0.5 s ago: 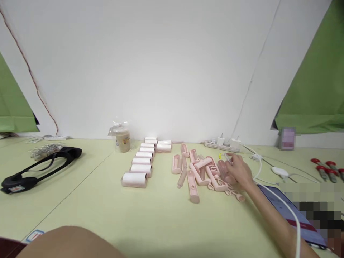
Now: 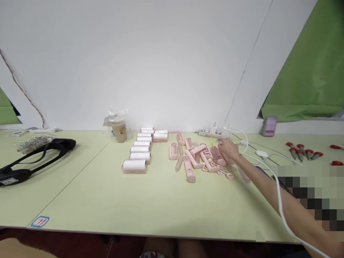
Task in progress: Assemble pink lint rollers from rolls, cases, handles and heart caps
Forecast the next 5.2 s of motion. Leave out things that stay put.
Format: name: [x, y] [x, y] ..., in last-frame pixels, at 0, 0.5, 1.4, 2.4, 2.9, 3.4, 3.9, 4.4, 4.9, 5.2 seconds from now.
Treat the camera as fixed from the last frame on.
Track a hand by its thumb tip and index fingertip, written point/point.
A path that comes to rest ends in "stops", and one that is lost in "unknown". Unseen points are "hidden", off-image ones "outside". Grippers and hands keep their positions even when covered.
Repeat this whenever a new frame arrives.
white lint roll: [134, 165] [134, 165] [134, 165] [134, 165] [136, 165] [176, 169] [196, 166] [200, 162] stops
translucent roller cover: [134, 171] [134, 171] [134, 171] [134, 171] [138, 171] [173, 174] [194, 163] [189, 141] [166, 163] [167, 164]
pink roller case: [189, 169] [189, 167] [190, 163] [193, 151] stops
translucent pink handle: [179, 163] [179, 163] [172, 162] [176, 163] [185, 161] stops
right hand: [218, 145]/[219, 142] [204, 143]/[205, 141] [192, 186]/[186, 179] [183, 176]/[177, 175] [182, 184]/[176, 187] [192, 157]/[183, 155] [202, 153]/[189, 154] [204, 154]/[192, 153] [202, 156]/[190, 154] [200, 157]/[189, 155]

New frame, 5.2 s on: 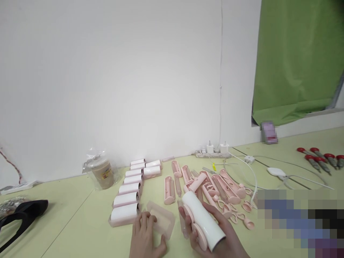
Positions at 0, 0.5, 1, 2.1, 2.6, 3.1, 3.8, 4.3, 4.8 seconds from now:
white lint roll: [203, 220] [189, 234] [177, 252] [169, 214] [162, 214] [169, 210] [137, 213] [143, 216] [156, 226]
translucent roller cover: [160, 219] [146, 220] stops
pink roller case: [179, 221] [179, 221] [179, 221] [179, 221] [179, 221] [179, 221] [179, 221] [179, 221] [182, 249]
round pink end plug: [200, 236] hidden hidden [185, 194] [163, 225] [170, 223] [140, 236] [145, 237] [160, 249]
left hand: [157, 235]/[158, 223] [177, 213]/[180, 210] [180, 245]/[182, 223] [162, 194]/[166, 196] [162, 198]/[167, 202] [166, 194]/[176, 202] [132, 197]/[138, 202] [138, 197]/[145, 204] [149, 202]/[159, 212]
right hand: [200, 204]/[184, 205] [184, 216]/[179, 228] [187, 223]/[187, 217] [184, 193]/[182, 182] [177, 243]/[154, 236] [183, 246]/[158, 237] [186, 205]/[179, 202] [191, 204]/[187, 203] [190, 208]/[185, 203]

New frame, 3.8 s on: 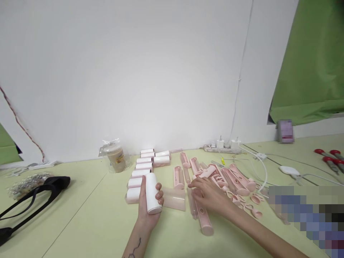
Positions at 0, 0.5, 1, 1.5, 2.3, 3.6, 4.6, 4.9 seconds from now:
white lint roll: [153, 193] [159, 196] [169, 206] [190, 224] [195, 218] [193, 219] [187, 228] [179, 233]
translucent roller cover: [174, 199] [174, 199] [174, 199] [174, 199] [174, 199] [174, 199] [180, 240] [175, 238]
pink roller case: [203, 215] [203, 215] [208, 225] [207, 237] [205, 218] [203, 215] [182, 215] [182, 223]
round pink end plug: [155, 211] [160, 213] [173, 223] [192, 248] hidden hidden hidden hidden
left hand: [147, 179]/[154, 184] [152, 180]/[159, 186] [162, 185]/[171, 195] [181, 196]/[199, 221] [206, 239]/[194, 202] [193, 236]/[183, 192] [183, 247]/[171, 207] [183, 248]/[175, 212]
right hand: [197, 191]/[190, 188] [200, 191]/[196, 190] [202, 193]/[198, 189] [202, 201]/[203, 198] [209, 220]/[201, 215] [200, 209]/[189, 200] [179, 220]/[175, 212] [180, 235]/[171, 221]

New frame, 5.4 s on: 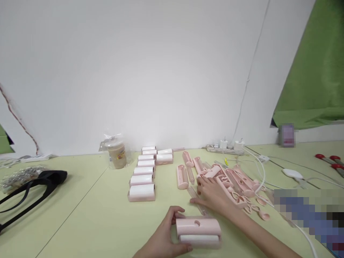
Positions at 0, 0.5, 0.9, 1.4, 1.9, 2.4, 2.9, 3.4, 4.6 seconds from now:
translucent roller cover: [199, 244] [198, 244] [199, 245] [199, 246] [194, 244] [192, 242] [193, 245] [196, 243] [204, 245]
translucent pink handle: [197, 199] [198, 201] [200, 208] [199, 211] [198, 206] [198, 205] [192, 210] [194, 208] [194, 208]
pink heart cap: hidden hidden hidden hidden hidden hidden [236, 193] [227, 199] [193, 191]
left hand: [188, 254]/[183, 214] [188, 252]/[185, 220] [189, 251]/[186, 219] [188, 249]/[186, 219] [186, 240]/[192, 213] [185, 232]/[193, 213] [181, 257]/[174, 202] [212, 211]/[208, 209] [198, 195]/[196, 201]
right hand: [193, 197]/[200, 199] [197, 202]/[194, 190] [198, 216]/[196, 203] [194, 215]/[194, 209] [195, 220]/[192, 215] [197, 228]/[196, 216] [228, 193]/[222, 195] [228, 192]/[226, 193] [192, 193]/[183, 203]

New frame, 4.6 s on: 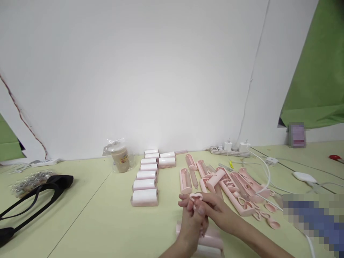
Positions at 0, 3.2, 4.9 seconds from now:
white lint roll: [207, 251] [219, 158] [219, 158]
translucent roller cover: [209, 256] [219, 161] [219, 161]
pink roller case: [209, 238] [219, 153] [219, 153]
translucent pink handle: [198, 215] [219, 144] [219, 144]
pink heart cap: [196, 198] [219, 135] [219, 135]
white lint roll: [145, 196] [147, 196] [216, 230]
translucent roller cover: [145, 204] [148, 205] [209, 230]
left hand: [201, 203]/[200, 208] [155, 198]/[130, 188] [203, 193]/[188, 173]
right hand: [195, 201]/[186, 211] [199, 218]/[193, 201] [208, 218]/[202, 215]

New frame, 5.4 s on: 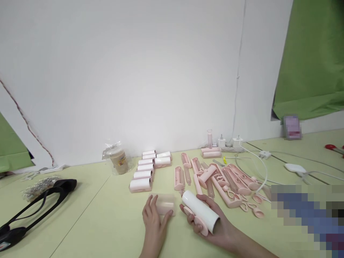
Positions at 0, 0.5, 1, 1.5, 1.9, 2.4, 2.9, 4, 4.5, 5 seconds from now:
white lint roll: [200, 211] [197, 221] [185, 220] [195, 241] [201, 237] [191, 233] [175, 187] [197, 203] [188, 220] [184, 209]
round pink end plug: [190, 213] [194, 206] [199, 200] [193, 213] [195, 208] [189, 211] [164, 170] [198, 222] hidden hidden
round pink end plug: [201, 226] [195, 238] [209, 216] [209, 230] [211, 222] [212, 213] [213, 205] [196, 183] [186, 196] [184, 195]
left hand: [166, 210]/[158, 198] [183, 195]/[186, 194] [178, 195]/[174, 190] [195, 210]/[207, 227] [188, 203]/[211, 220] [184, 199]/[201, 225] [163, 170]/[169, 170] [189, 214]/[186, 191] [183, 196]/[197, 218] [180, 194]/[191, 213]
right hand: [197, 195]/[186, 200] [190, 198]/[184, 201] [196, 196]/[192, 194] [188, 209]/[181, 205] [192, 197]/[185, 198] [190, 211]/[181, 194] [204, 193]/[208, 192] [197, 228]/[194, 178] [186, 185]/[182, 174] [169, 169]/[170, 169]

